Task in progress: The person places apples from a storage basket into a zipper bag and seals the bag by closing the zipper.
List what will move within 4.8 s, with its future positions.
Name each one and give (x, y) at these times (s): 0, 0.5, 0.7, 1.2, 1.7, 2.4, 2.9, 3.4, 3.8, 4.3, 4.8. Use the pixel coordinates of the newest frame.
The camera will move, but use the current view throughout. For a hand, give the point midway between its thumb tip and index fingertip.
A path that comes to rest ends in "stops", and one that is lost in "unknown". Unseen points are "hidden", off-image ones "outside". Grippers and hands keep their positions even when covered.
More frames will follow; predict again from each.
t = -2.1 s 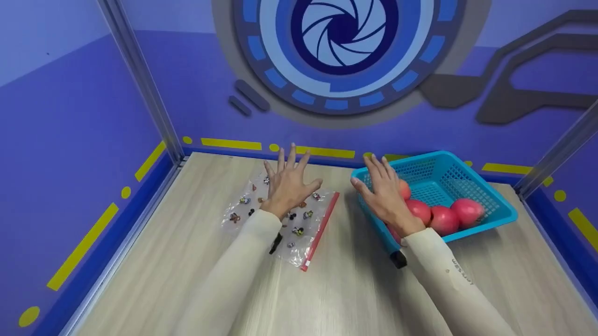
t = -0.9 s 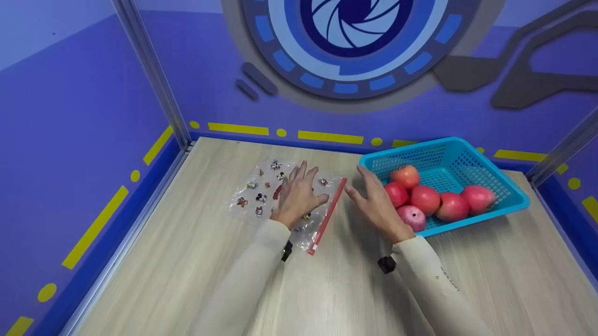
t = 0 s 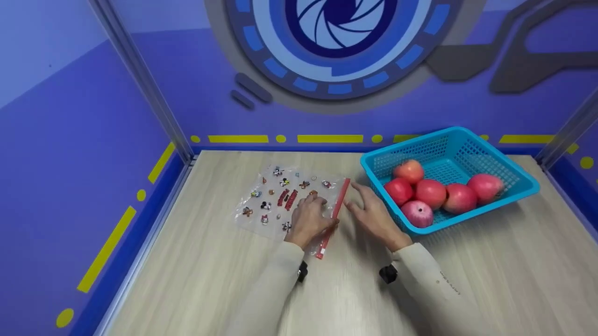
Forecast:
clear printed zipper bag with red seal: (291, 206) (290, 206) (290, 205) (290, 205) (294, 203) (301, 201) (305, 199) (310, 191) (311, 188) (315, 179) (318, 175)
left hand: (335, 213) (335, 219) (333, 219) (333, 217) (331, 206) (338, 207) (338, 202) (329, 194) (321, 189) (312, 183) (308, 181)
right hand: (353, 196) (351, 204) (350, 206) (349, 207) (351, 204) (344, 199) (342, 199) (352, 194) (357, 191) (364, 186) (369, 185)

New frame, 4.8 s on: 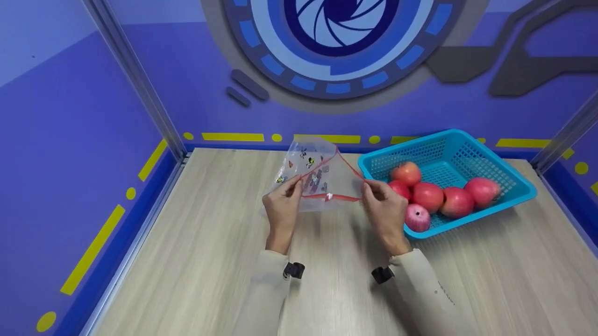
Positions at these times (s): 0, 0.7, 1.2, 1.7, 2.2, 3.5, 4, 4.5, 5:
clear printed zipper bag with red seal: (315, 176) (319, 172) (318, 171) (315, 178) (314, 186) (303, 191) stops
left hand: (304, 182) (289, 179) (286, 183) (292, 184) (300, 187) stops
right hand: (367, 188) (376, 188) (376, 189) (365, 190) (359, 192) (390, 187) (395, 189) (395, 191) (396, 194)

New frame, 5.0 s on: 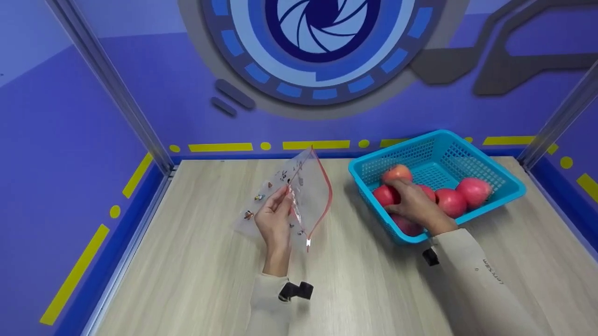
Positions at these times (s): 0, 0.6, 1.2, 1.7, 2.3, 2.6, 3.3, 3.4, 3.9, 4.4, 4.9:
clear printed zipper bag with red seal: (293, 199) (292, 199) (291, 199) (291, 199) (290, 199) (290, 199) (289, 199) (289, 199) (283, 220) (285, 225) (280, 199)
red apple with yellowish top: (386, 196) (386, 196) (385, 187) (387, 179) (382, 171) (372, 172) (332, 185) (328, 187) (329, 187) (323, 185) (324, 190)
right hand: (388, 198) (388, 197) (388, 187) (397, 178) (395, 170) (386, 172) (347, 184) (344, 186) (343, 188) (335, 186) (336, 190)

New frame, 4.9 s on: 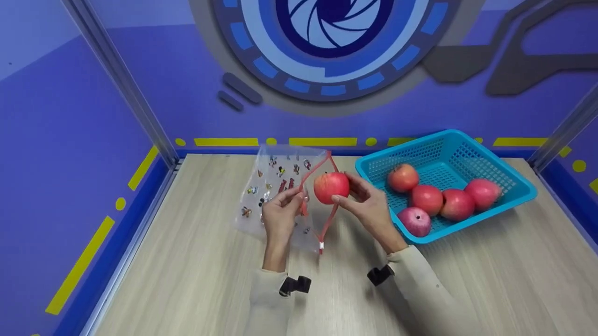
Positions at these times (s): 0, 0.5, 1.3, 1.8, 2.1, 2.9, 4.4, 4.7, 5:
clear printed zipper bag with red seal: (286, 196) (286, 202) (287, 209) stops
red apple with yellowish top: (331, 188) (329, 193) (298, 219) hidden hidden hidden hidden hidden hidden
red apple: (426, 200) (426, 200) (426, 200) (426, 200) (426, 200) (426, 200) (424, 197) (421, 195) (421, 188)
right hand: (343, 188) (339, 193) (362, 189) (396, 176) (409, 181) (420, 187) (424, 194) (423, 190) (424, 184)

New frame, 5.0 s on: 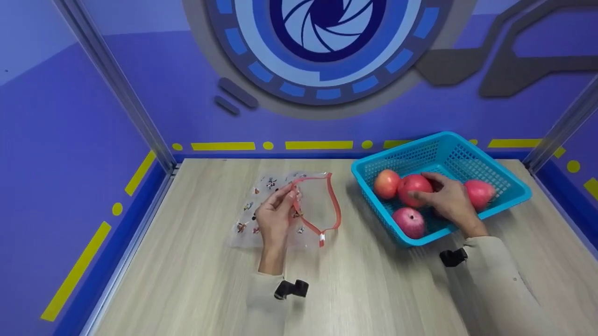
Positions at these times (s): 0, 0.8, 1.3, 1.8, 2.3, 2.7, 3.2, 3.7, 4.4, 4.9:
red apple: (415, 190) (406, 181) (385, 183) (360, 189) (341, 199) (335, 201) (330, 205) (327, 208) (310, 217) (308, 217)
right hand: (419, 186) (415, 177) (394, 179) (370, 186) (351, 197) (344, 201) (338, 204) (334, 206) (339, 217) (337, 217)

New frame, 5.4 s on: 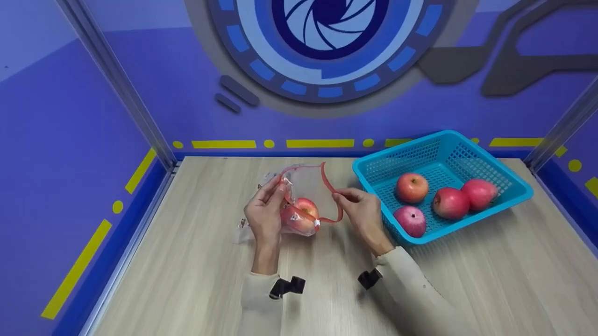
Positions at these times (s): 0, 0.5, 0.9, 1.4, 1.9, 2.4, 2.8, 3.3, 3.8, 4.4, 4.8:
clear printed zipper bag with red seal: (292, 202) (300, 190) (296, 186) (302, 191) (306, 194) stops
red apple with yellowish top: (287, 215) (282, 209) (276, 204) (282, 206) (285, 210) hidden hidden hidden hidden hidden hidden
left hand: (285, 185) (279, 173) (273, 160) (280, 163) (286, 182) (297, 185) (293, 184) (296, 181) (300, 179) (297, 180) (295, 181)
right hand: (336, 198) (339, 184) (344, 172) (348, 178) (349, 186) (347, 190) (351, 191) (367, 192) (394, 191) (405, 207) (402, 211)

